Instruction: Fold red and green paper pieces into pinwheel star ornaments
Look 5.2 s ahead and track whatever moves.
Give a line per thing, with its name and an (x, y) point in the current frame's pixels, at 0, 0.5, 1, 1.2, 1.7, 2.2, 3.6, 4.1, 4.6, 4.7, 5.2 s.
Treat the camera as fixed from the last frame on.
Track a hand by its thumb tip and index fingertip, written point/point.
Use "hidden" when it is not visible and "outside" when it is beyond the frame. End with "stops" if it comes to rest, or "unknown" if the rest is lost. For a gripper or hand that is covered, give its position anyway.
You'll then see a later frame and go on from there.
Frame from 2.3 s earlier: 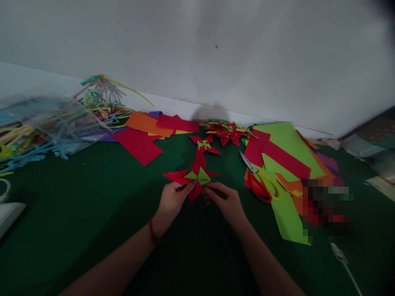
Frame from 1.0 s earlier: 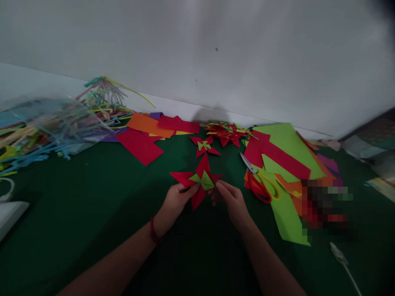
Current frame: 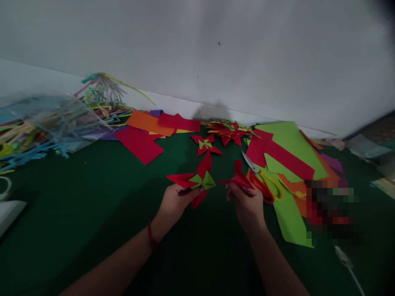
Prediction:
red and green paper pinwheel star: (202, 182) (202, 184) (202, 184) (202, 184) (202, 183) (203, 183) (184, 175) (201, 187) (202, 185) (201, 185) (199, 183)
folded red paper point: (239, 179) (236, 182) (229, 182) (225, 183) (223, 181) (221, 180) (202, 173) (207, 182) (213, 192) (215, 186) (216, 186)
left hand: (201, 189)/(202, 185) (202, 190)/(204, 186) (202, 190)/(203, 185) (202, 190)/(203, 185) (202, 189)/(202, 185) (202, 189)/(203, 185) (190, 179)/(186, 177) (203, 191)/(202, 185) (199, 186)/(200, 186) (198, 184)/(199, 188) (197, 183)/(193, 192)
right hand: (230, 184)/(231, 183) (225, 188)/(226, 185) (219, 188)/(221, 183) (216, 189)/(218, 184) (217, 186)/(220, 184) (218, 186)/(221, 181) (226, 181)/(227, 172) (213, 194)/(210, 190) (214, 191)/(213, 190) (219, 187)/(219, 186) (223, 186)/(223, 186)

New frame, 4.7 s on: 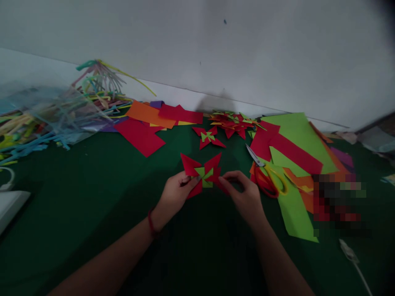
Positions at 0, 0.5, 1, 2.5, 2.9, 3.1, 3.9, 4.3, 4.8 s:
folded red paper point: (218, 179) (219, 179) (216, 183) (213, 188) (213, 188) (213, 188) (215, 195) (228, 173) (224, 174)
left hand: (200, 177)/(201, 181) (199, 175)/(195, 185) (200, 177)/(198, 185) (199, 178)/(200, 182) (200, 177)/(199, 182) (199, 177)/(198, 183) (199, 177)/(200, 181) (203, 182)/(202, 167) (202, 179)/(208, 178)
right hand: (223, 180)/(222, 180) (226, 179)/(226, 179) (221, 182)/(221, 182) (214, 186)/(214, 189) (213, 186)/(214, 189) (213, 186)/(214, 189) (211, 186)/(218, 183) (219, 184)/(219, 182) (226, 184)/(217, 176)

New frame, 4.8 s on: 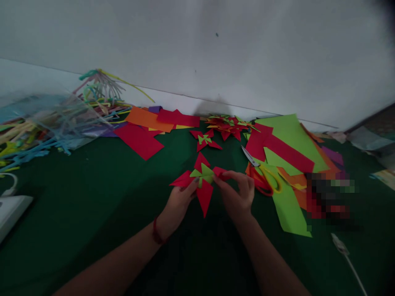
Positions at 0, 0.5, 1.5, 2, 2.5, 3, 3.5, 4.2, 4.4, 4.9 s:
red and green paper pinwheel star: (202, 175) (194, 169) (195, 174) (196, 175) (194, 175) (197, 178) stops
folded red paper point: (220, 173) (212, 177) (213, 178) (213, 178) (212, 179) (210, 193) (209, 192) (212, 186) stops
left hand: (199, 179)/(205, 178) (191, 173)/(192, 170) (197, 178)/(195, 175) (196, 178)/(196, 174) (197, 178)/(197, 174) (198, 180)/(199, 177) (199, 183)/(199, 182) stops
right hand: (222, 184)/(214, 176) (221, 177)/(222, 165) (211, 182)/(213, 177) (211, 180)/(207, 180) (211, 182)/(206, 181) (217, 188)/(214, 177) (210, 199)/(207, 189) (211, 184)/(210, 183) (212, 183)/(212, 182) (208, 187)/(209, 184)

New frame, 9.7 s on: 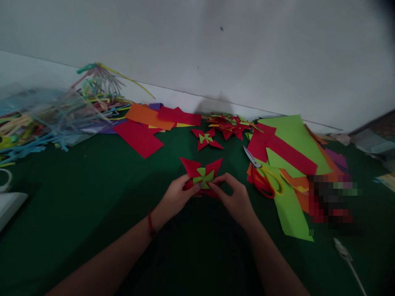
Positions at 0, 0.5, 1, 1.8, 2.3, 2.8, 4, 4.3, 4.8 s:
red and green paper pinwheel star: (203, 178) (204, 180) (204, 179) (204, 179) (204, 180) (199, 172) (200, 174) (219, 162) (194, 172)
folded red paper point: (213, 191) (213, 192) (213, 192) (213, 193) (213, 192) (211, 184) (211, 185) (233, 174) (210, 176)
left hand: (203, 183)/(205, 178) (204, 184)/(205, 184) (203, 184)/(204, 185) (204, 184)/(206, 183) (203, 184)/(206, 182) (200, 178)/(203, 177) (200, 179)/(204, 179) (181, 166)/(194, 164) (192, 173)/(193, 172)
right hand: (215, 185)/(213, 185) (215, 184)/(215, 186) (214, 184)/(214, 183) (215, 184)/(213, 185) (214, 185)/(214, 185) (216, 182)/(218, 178) (212, 187)/(212, 180) (234, 177)/(232, 168) (223, 182)/(217, 169)

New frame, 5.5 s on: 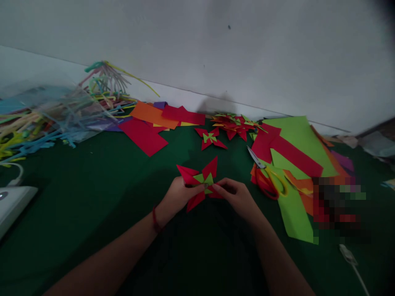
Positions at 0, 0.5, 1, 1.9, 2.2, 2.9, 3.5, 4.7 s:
red and green paper pinwheel star: (204, 183) (201, 181) (202, 181) (201, 180) (202, 181) (206, 187) (207, 195) (207, 188)
folded red paper point: (217, 192) (213, 190) (213, 191) (212, 190) (213, 191) (218, 201) (217, 212) (216, 201)
left hand: (206, 184)/(206, 182) (208, 185)/(207, 180) (206, 185)/(205, 183) (204, 183)/(203, 181) (204, 182)/(203, 181) (207, 185)/(207, 183) (210, 189)/(210, 189) (207, 189)/(208, 189)
right hand: (216, 186)/(213, 190) (214, 184)/(212, 188) (212, 186)/(212, 190) (214, 184)/(211, 188) (212, 186)/(211, 190) (223, 180)/(219, 184) (214, 187)/(211, 184) (214, 183)/(215, 182)

